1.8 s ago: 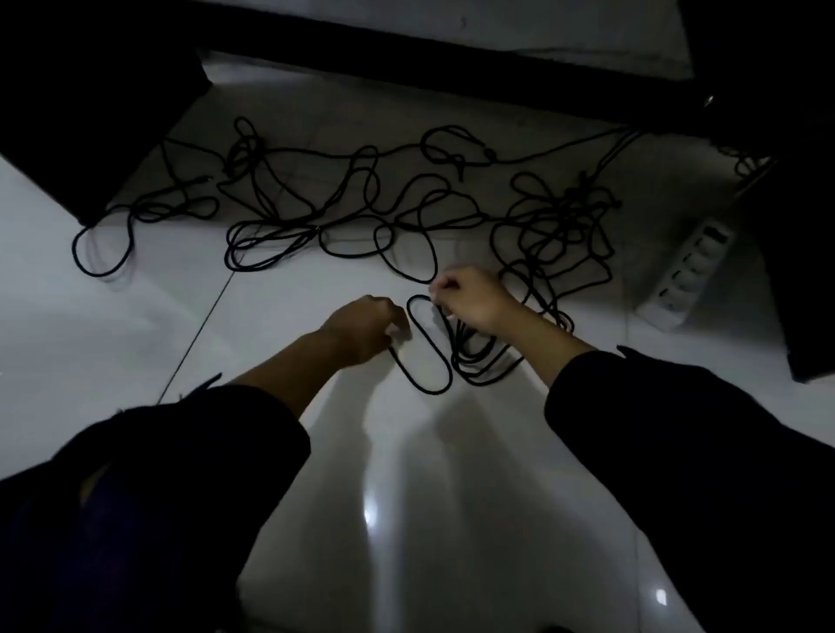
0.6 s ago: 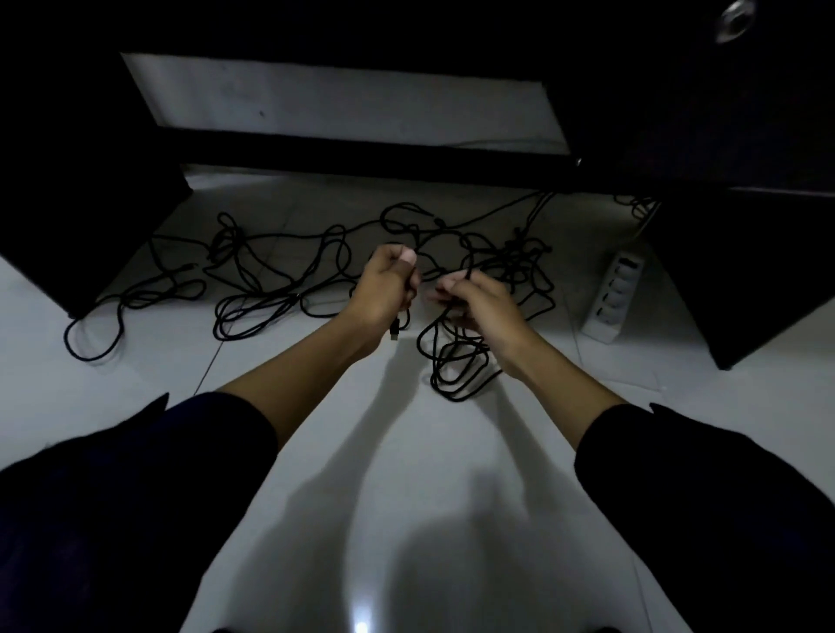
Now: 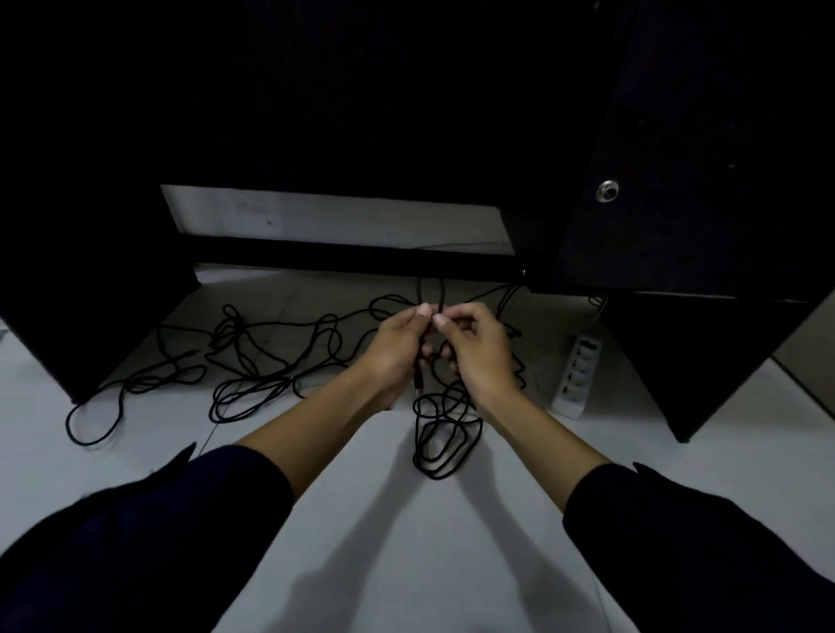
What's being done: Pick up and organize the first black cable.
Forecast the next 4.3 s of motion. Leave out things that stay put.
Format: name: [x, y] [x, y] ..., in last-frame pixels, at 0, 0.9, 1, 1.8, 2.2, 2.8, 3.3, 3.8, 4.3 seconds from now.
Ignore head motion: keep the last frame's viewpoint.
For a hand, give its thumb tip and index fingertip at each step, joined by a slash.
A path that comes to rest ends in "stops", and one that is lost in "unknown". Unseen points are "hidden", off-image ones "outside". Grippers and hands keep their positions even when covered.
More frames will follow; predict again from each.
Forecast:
black cable: [444, 392] [434, 376] [432, 380] [455, 378] [464, 363] [457, 362] [456, 366] [432, 358] [434, 345]
left hand: [423, 308]/[447, 316] [408, 282]/[418, 296] [403, 282]/[413, 298] [441, 319]/[440, 344] [459, 320]/[453, 346] [466, 307]/[468, 334] [463, 304]/[469, 329] [421, 280]/[428, 302] [437, 293]/[444, 320]
right hand: [440, 317]/[444, 315] [438, 372]/[459, 399] [445, 383]/[463, 403] [435, 345]/[444, 331] [467, 307]/[470, 295] [459, 255]/[463, 286] [469, 253]/[459, 288] [449, 373]/[454, 387] [440, 347]/[446, 337]

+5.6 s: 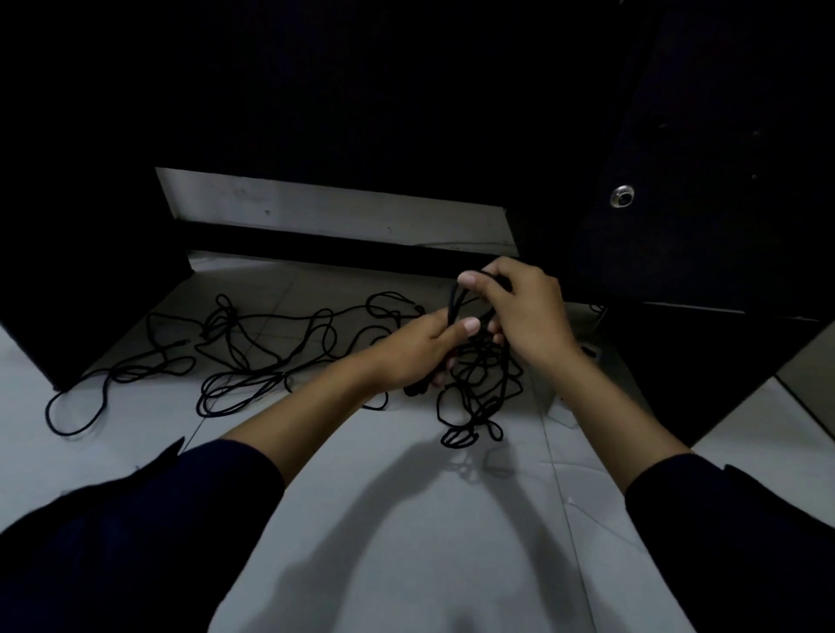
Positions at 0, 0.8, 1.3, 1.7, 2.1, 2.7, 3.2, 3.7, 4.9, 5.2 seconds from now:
black cable: [470, 355] [456, 361] [426, 341] [424, 341] [449, 341] [430, 327] [459, 334] [456, 336] [462, 327] [464, 333]
left hand: [478, 318]/[472, 342] [475, 327]/[465, 346] [440, 283]/[438, 306] [441, 308]/[441, 332] [459, 312]/[450, 332] [436, 302]/[424, 323] [472, 303]/[491, 327] [471, 299]/[478, 332] [476, 300]/[481, 328] [486, 310]/[477, 334]
right hand: [467, 270]/[471, 286] [467, 262]/[469, 282] [432, 367]/[424, 412] [445, 363]/[449, 365] [464, 340]/[463, 333] [480, 306]/[478, 307] [472, 262]/[485, 255] [471, 280]/[493, 242] [469, 270]/[450, 301] [485, 253]/[474, 281]

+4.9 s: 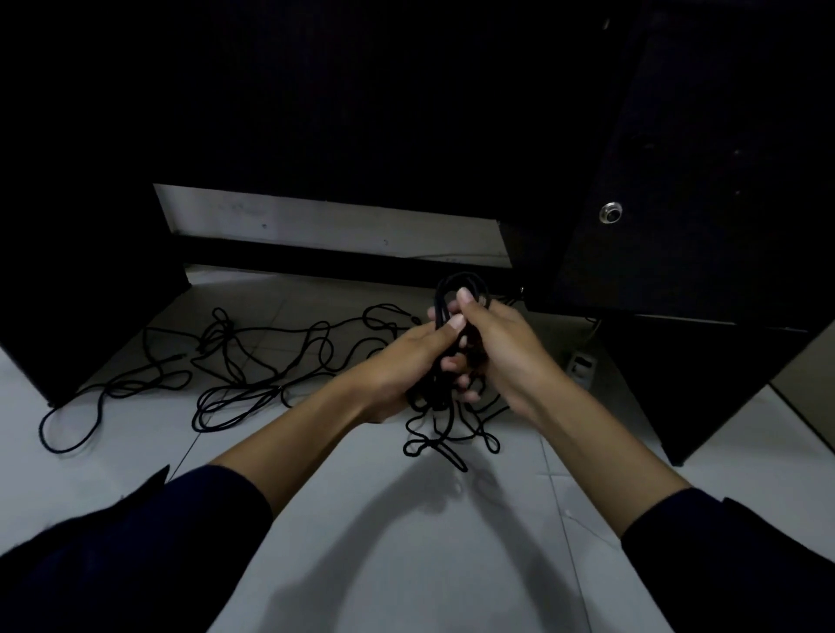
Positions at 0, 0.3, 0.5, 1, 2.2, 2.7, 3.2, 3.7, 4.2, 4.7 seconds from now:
black cable: [457, 342] [459, 348] [458, 339] [463, 345] [460, 345] [443, 352] [464, 330] [474, 332] [498, 335] [491, 332]
left hand: [471, 316]/[476, 343] [480, 326]/[472, 349] [474, 324]/[464, 343] [478, 401]/[465, 414] [423, 362]/[422, 342] [427, 270]/[417, 264] [419, 316]/[424, 312] [434, 283]/[433, 285] [464, 325]/[456, 363] [469, 388]/[466, 417]
right hand: [463, 287]/[445, 317] [479, 269]/[469, 297] [454, 290]/[427, 322] [470, 285]/[461, 302] [442, 315]/[442, 347] [409, 362]/[419, 382] [432, 327]/[428, 341] [438, 319]/[430, 324] [474, 289]/[471, 313] [495, 264]/[488, 273]

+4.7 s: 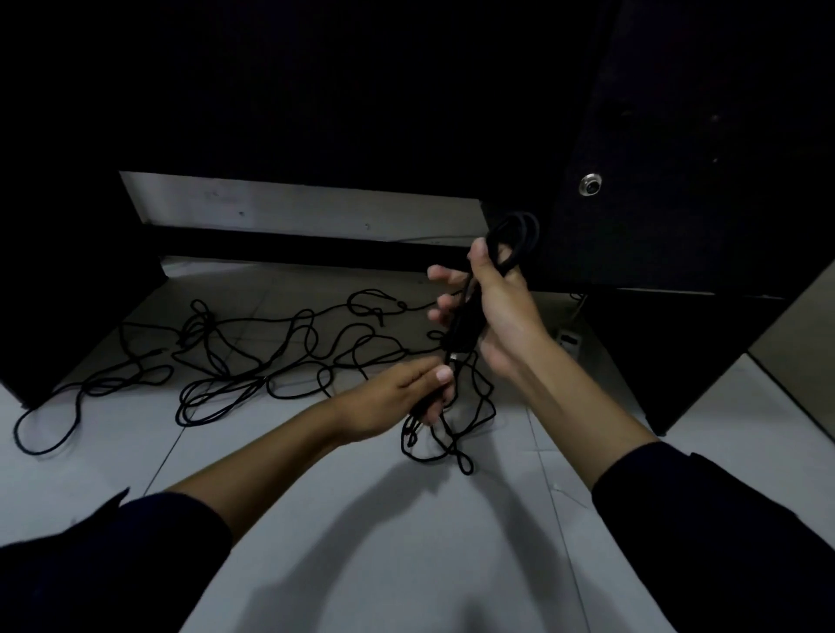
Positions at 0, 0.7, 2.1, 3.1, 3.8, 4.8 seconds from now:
black cable: [472, 311] [481, 286] [449, 318] [473, 304] [475, 291] [465, 309]
left hand: [451, 367]/[450, 397] [425, 339]/[425, 356] [433, 272]/[428, 268] [463, 385]/[473, 409] [425, 324]/[423, 341] [409, 295]/[416, 300]
right hand: [474, 241]/[467, 250] [446, 276]/[447, 296] [403, 322]/[410, 322] [466, 243]/[451, 267] [441, 280]/[448, 298] [418, 313]/[428, 326]

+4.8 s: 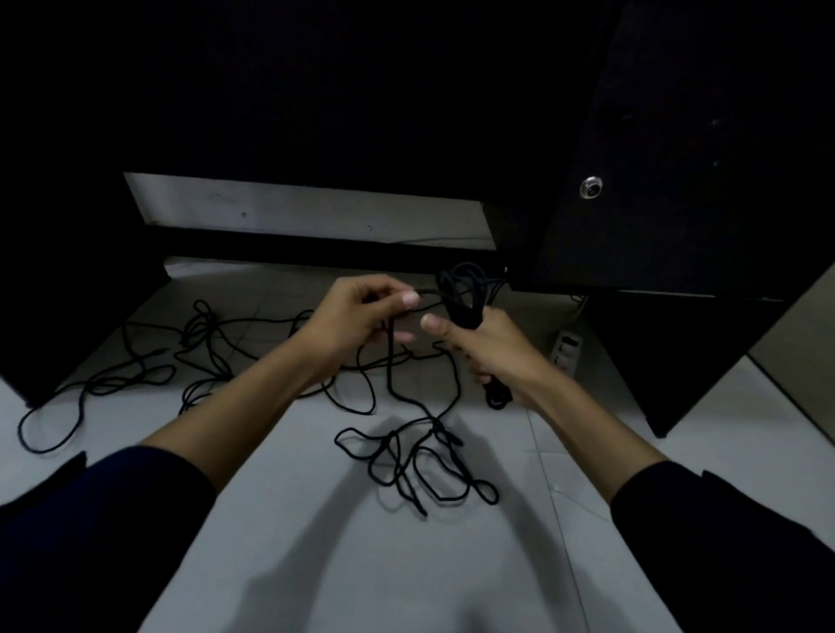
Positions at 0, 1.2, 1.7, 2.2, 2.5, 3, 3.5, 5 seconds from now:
black cable: [467, 311] [475, 314] [479, 284] [462, 301] [457, 306] [451, 319] [441, 324] [487, 286]
left hand: [411, 296]/[418, 302] [456, 374]/[459, 396] [421, 373]/[422, 392] [426, 327]/[429, 326] [433, 321]/[429, 336] [411, 302]/[410, 288] [430, 269]/[411, 274] [446, 419]/[429, 439]
right hand: [420, 314]/[430, 327] [463, 253]/[452, 285] [448, 266]/[452, 296] [429, 289]/[432, 311] [426, 297]/[427, 320] [408, 325]/[414, 331] [399, 338]/[412, 337] [448, 276]/[449, 299]

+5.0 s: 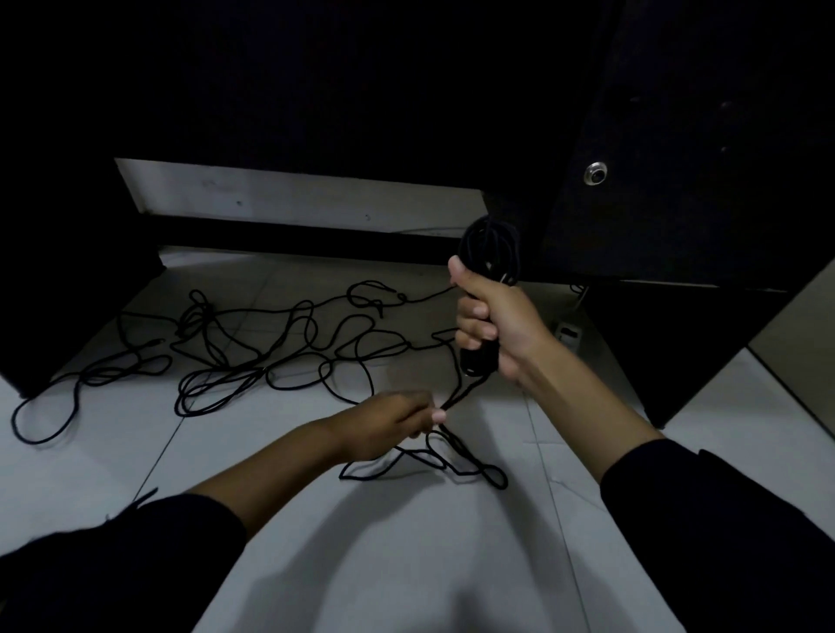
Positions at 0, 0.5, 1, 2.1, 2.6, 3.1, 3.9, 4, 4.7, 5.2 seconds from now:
black cable: [488, 274] [469, 297] [455, 299] [448, 313] [481, 291] [498, 283] [476, 285] [463, 295] [458, 297] [450, 311]
left hand: [446, 410]/[428, 429] [437, 328]/[435, 339] [439, 326]/[419, 321] [421, 278]/[419, 279] [424, 317]/[422, 363] [442, 398]/[442, 412] [411, 350]/[409, 361] [435, 351]/[431, 358] [432, 344]/[414, 314] [418, 270]/[412, 282]
right hand: [449, 264]/[449, 288] [429, 296]/[435, 316] [426, 302]/[425, 313] [401, 320]/[404, 319] [443, 272]/[449, 298] [470, 255]/[460, 287] [435, 278]/[452, 300] [425, 287]/[443, 309] [423, 288]/[427, 311] [397, 319]/[404, 316]

